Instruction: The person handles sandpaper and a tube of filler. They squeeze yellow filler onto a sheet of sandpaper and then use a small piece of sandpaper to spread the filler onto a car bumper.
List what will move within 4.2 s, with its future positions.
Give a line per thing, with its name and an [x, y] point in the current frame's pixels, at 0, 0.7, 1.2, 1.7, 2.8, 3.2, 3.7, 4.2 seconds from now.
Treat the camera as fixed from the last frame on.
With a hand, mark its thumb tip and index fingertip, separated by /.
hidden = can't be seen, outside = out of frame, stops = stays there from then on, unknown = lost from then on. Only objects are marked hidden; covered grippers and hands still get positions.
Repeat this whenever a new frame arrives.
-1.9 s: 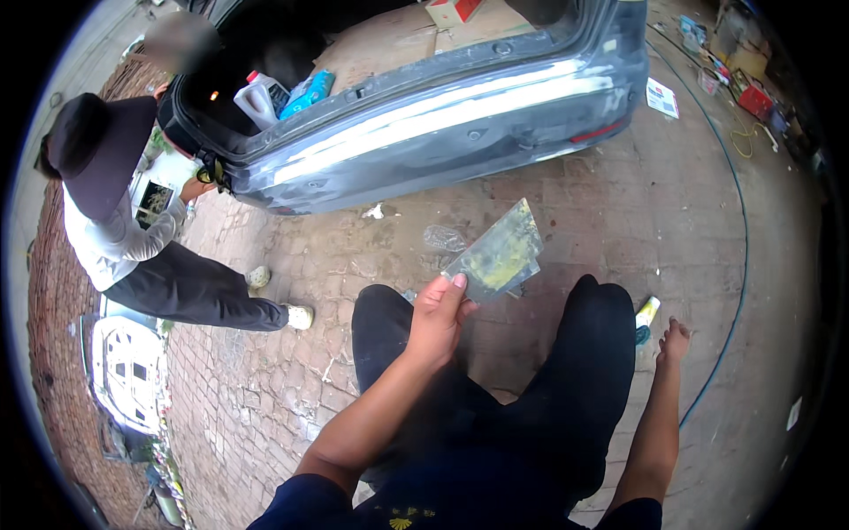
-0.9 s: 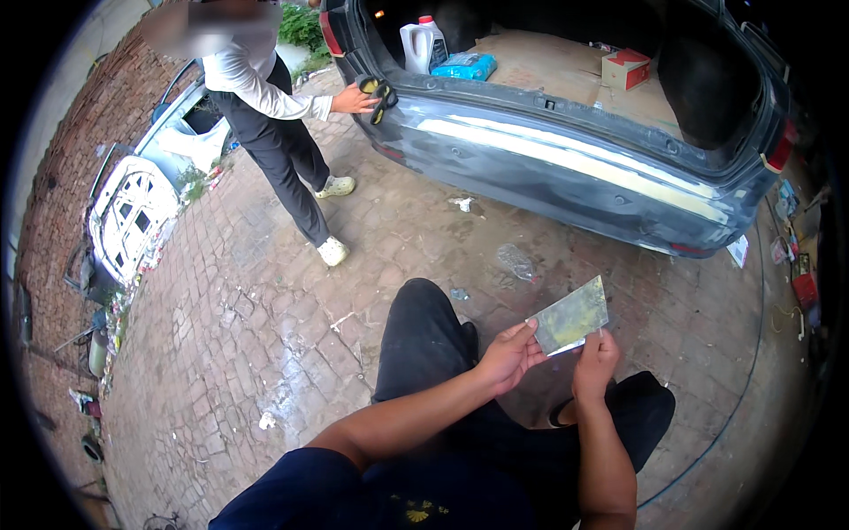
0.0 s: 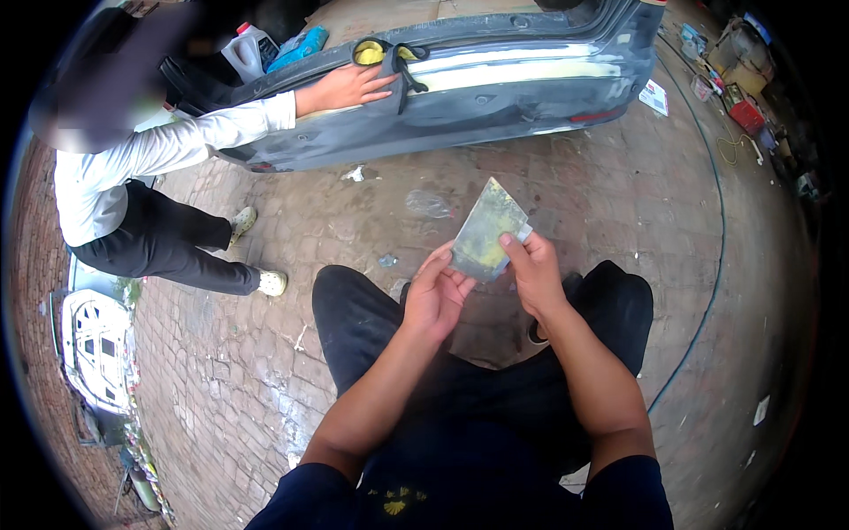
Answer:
large yellow-stained metal spreader: [487, 232] [455, 250] [460, 253] [467, 253] [463, 255] [457, 263] [467, 256] [464, 249]
small silver metal spreader: [516, 241] [514, 252] [502, 267] [516, 250] [507, 255] [491, 270] [503, 258] [501, 253]
left hand: [444, 249]/[457, 238] [464, 256]/[462, 240] [473, 268]/[477, 267] [477, 260]/[478, 248] [478, 256]/[478, 248] [478, 271]/[480, 261] [482, 263]/[482, 260] [482, 256]/[485, 259]
right hand: [509, 233]/[497, 232] [505, 242]/[506, 231] [494, 256]/[492, 252] [514, 237]/[512, 234] [500, 245]/[498, 248] [489, 260]/[490, 260] [496, 250]/[494, 252] [495, 248]/[497, 248]

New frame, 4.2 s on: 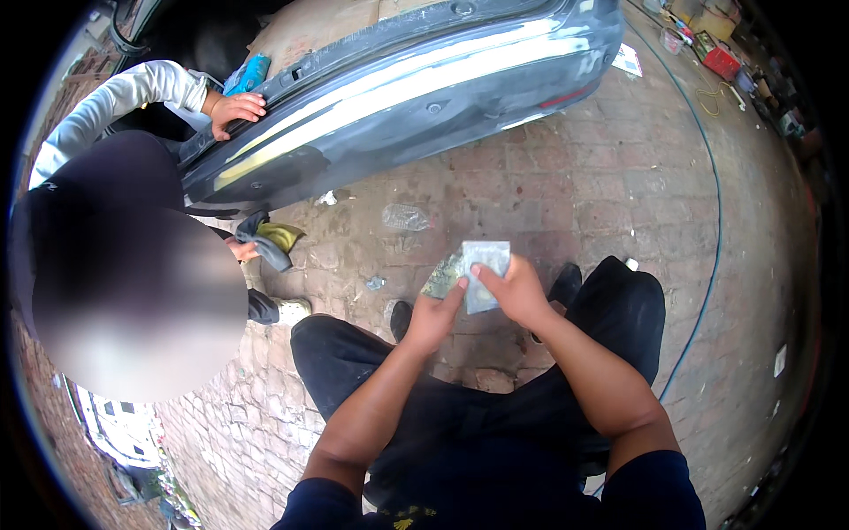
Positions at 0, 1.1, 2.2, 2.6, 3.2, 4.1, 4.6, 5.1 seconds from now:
large yellow-stained metal spreader: [444, 277] [457, 290] [457, 309] [482, 286] [455, 315] [454, 300] [465, 314] [465, 320]
small silver metal spreader: [486, 276] [492, 286] [485, 305] [510, 263] [481, 318] [485, 300] [488, 312] [489, 324]
left hand: [465, 282]/[469, 283] [475, 294]/[480, 301] [482, 322]/[485, 319] [489, 308]/[493, 307] [476, 336]/[490, 316] [470, 307]/[476, 302] [474, 325]/[484, 303] [474, 329]/[486, 310]
right hand: [478, 272]/[480, 269] [481, 278]/[477, 275] [473, 303]/[472, 301] [495, 263]/[492, 260] [466, 317]/[464, 313] [475, 293]/[473, 290] [484, 309]/[482, 301] [481, 314]/[480, 312]

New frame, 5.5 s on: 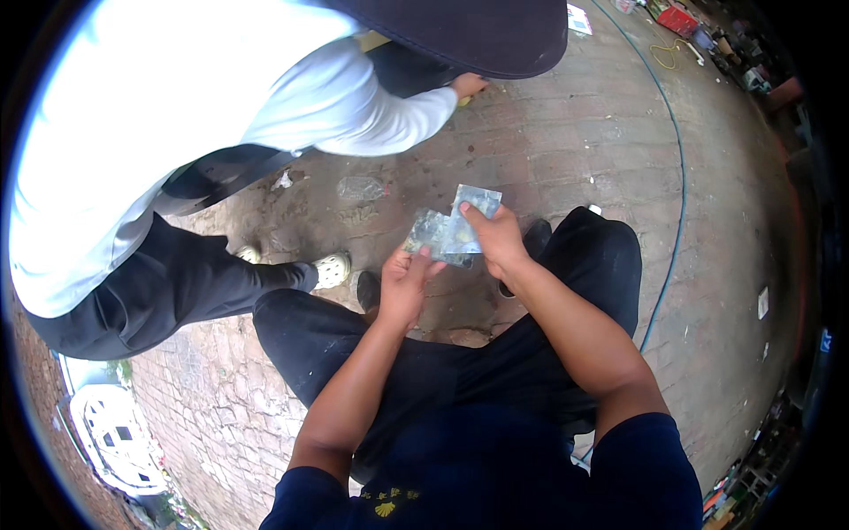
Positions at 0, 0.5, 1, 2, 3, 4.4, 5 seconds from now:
large yellow-stained metal spreader: [430, 235] [419, 263] [427, 252] hidden hidden [417, 252] hidden
small silver metal spreader: [471, 219] [443, 258] [459, 233] [439, 258] [456, 247] [443, 250] [438, 266]
left hand: [429, 248]/[434, 238] [428, 264]/[433, 271] [430, 260]/[437, 267] [430, 267]/[436, 269] [437, 258]/[435, 227] [428, 263]/[429, 235] [432, 277]/[441, 242]
right hand: [462, 205]/[459, 206] [430, 252]/[431, 254] [446, 223]/[444, 228] [428, 251]/[426, 252] [444, 231]/[437, 228] [435, 235]/[433, 234] [429, 257]/[428, 257]

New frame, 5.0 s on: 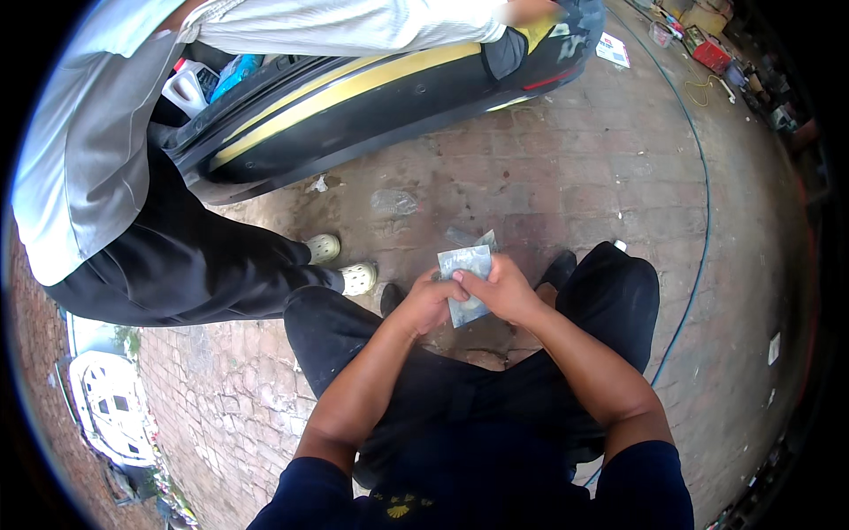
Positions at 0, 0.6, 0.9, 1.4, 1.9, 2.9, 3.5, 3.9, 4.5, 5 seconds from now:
large yellow-stained metal spreader: hidden hidden hidden hidden [478, 270] hidden [456, 249] [457, 272] [447, 246] [430, 253]
small silver metal spreader: [467, 284] [461, 285] [479, 263] [485, 264] [511, 230] [470, 267] [526, 207] [498, 234] [495, 241] [479, 248]
left hand: [460, 294]/[471, 261] [465, 307]/[477, 272] [466, 294]/[477, 263] [459, 263]/[488, 244] [475, 256]/[483, 233] [460, 297]/[471, 258] [440, 264]/[453, 227] [448, 256]/[462, 249] [457, 252]/[461, 244] [458, 258]/[453, 248]
right hand: [459, 273]/[458, 274] [454, 276]/[449, 274] [471, 249]/[468, 249] [471, 251]/[469, 249] [510, 212]/[509, 209] [467, 246]/[464, 244] [517, 195]/[514, 196] [491, 221]/[491, 210] [492, 225]/[490, 222] [478, 232]/[478, 233]

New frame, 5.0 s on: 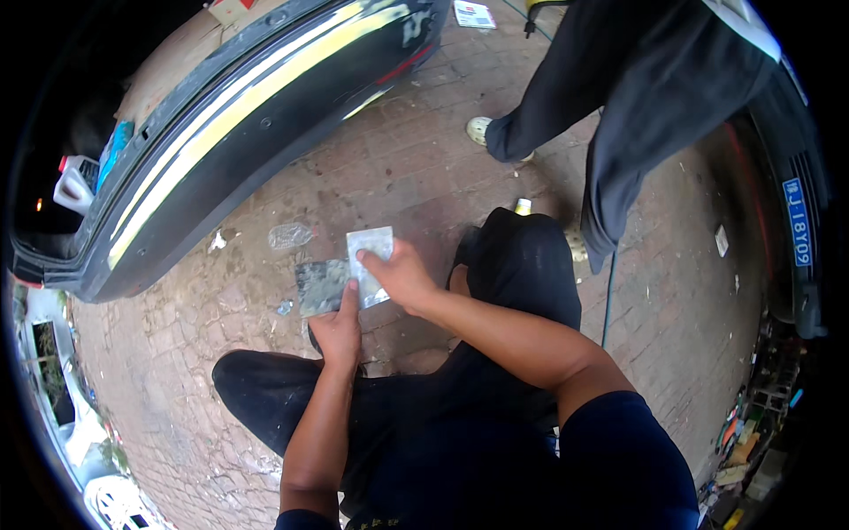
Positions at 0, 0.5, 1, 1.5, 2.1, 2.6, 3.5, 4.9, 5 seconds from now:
large yellow-stained metal spreader: [324, 288] [322, 284] [332, 286] [338, 269] [348, 271] [342, 281] [349, 303] [354, 273] [355, 275]
small silver metal spreader: [371, 265] [374, 264] [367, 283] [369, 288] [399, 246] [376, 277] [369, 294] [398, 243] [396, 246]
left hand: [353, 283]/[345, 274] [347, 290]/[345, 282] [352, 293]/[356, 281] [329, 283]/[348, 262] [347, 278]/[354, 269] [360, 289]/[366, 286] [362, 308]/[363, 293] [357, 289]/[364, 272] [356, 290]/[363, 272]
right hand: [365, 250]/[366, 249] [359, 265]/[361, 263] [359, 276]/[359, 273] [357, 280]/[352, 277] [392, 231]/[388, 230] [366, 267]/[367, 268] [360, 288]/[361, 290] [383, 233]/[383, 229] [386, 229]/[387, 225]

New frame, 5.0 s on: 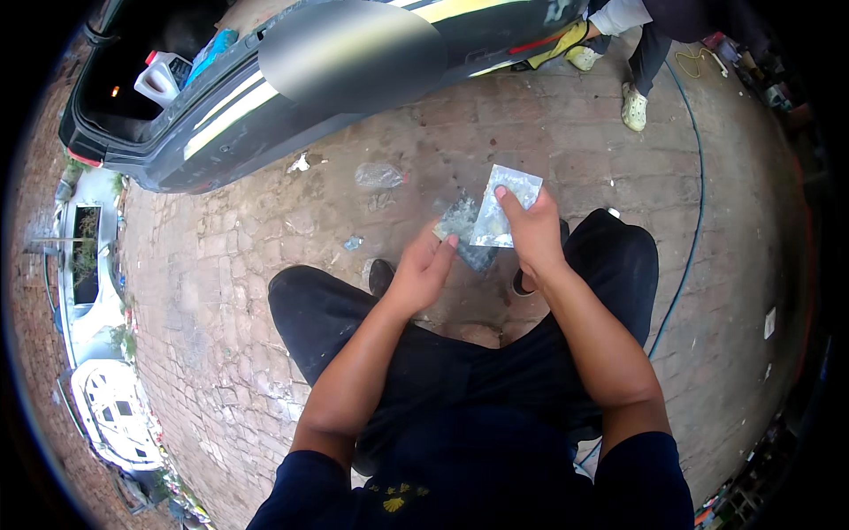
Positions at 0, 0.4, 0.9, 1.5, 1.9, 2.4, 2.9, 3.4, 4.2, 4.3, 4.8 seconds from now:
large yellow-stained metal spreader: [456, 223] [456, 229] [449, 234] [444, 238] [462, 229] [444, 215] [448, 231] [439, 237] [425, 244] [437, 236] [455, 278]
small silver metal spreader: [505, 207] [491, 222] [480, 232] [467, 246] [510, 198] [505, 198] [494, 212] [481, 224] [468, 226] [492, 204] [449, 245]
left hand: [454, 237]/[464, 222] [459, 241]/[466, 223] [465, 243]/[468, 220] [464, 255]/[474, 239] [459, 227]/[466, 218] [446, 231]/[451, 182] [450, 267]/[461, 198] [447, 269]/[454, 200] [435, 261]/[441, 217] [427, 264]/[431, 220] [436, 256]/[459, 222]
right hand: [501, 186]/[501, 184] [478, 207]/[478, 211] [468, 218]/[468, 220] [455, 242]/[459, 240] [499, 184]/[497, 183] [504, 177]/[501, 174] [488, 189]/[484, 187] [471, 205]/[467, 210] [461, 210]/[461, 215] [485, 182]/[479, 188] [439, 249]/[433, 243]

